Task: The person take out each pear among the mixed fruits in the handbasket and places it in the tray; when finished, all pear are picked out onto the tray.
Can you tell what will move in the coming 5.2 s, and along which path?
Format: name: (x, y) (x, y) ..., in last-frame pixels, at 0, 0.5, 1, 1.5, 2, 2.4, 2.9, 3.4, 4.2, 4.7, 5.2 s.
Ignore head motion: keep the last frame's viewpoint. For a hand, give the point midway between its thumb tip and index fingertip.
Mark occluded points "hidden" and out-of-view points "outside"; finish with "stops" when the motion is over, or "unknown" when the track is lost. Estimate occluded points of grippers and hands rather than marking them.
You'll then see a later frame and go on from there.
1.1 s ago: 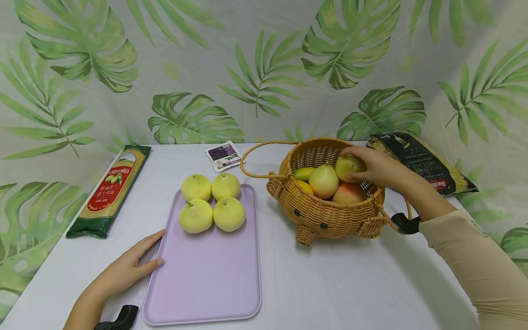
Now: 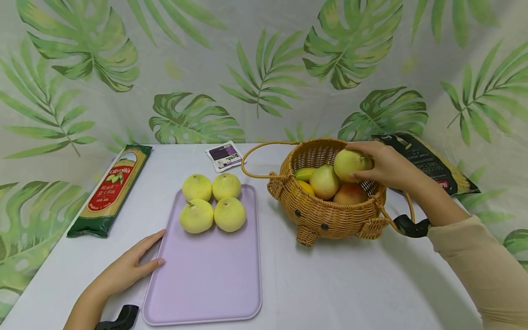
yellow-green pear: (351, 165) (339, 169) (282, 202) (222, 245) (210, 255) (211, 257) (196, 251) stops
right hand: (349, 162) (339, 166) (281, 200) (219, 241) (206, 249) (212, 252) (199, 246) (212, 235) (350, 163) (352, 144) (337, 154)

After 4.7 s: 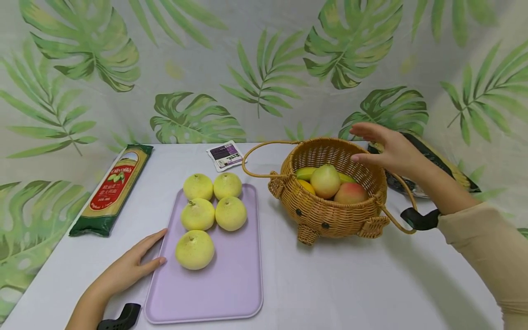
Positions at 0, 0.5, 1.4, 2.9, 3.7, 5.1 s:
yellow-green pear: (325, 182) (325, 182) (325, 182) (330, 160) (291, 197) (232, 247)
right hand: (353, 144) (337, 153) (329, 163) (334, 150) (296, 190) (234, 241)

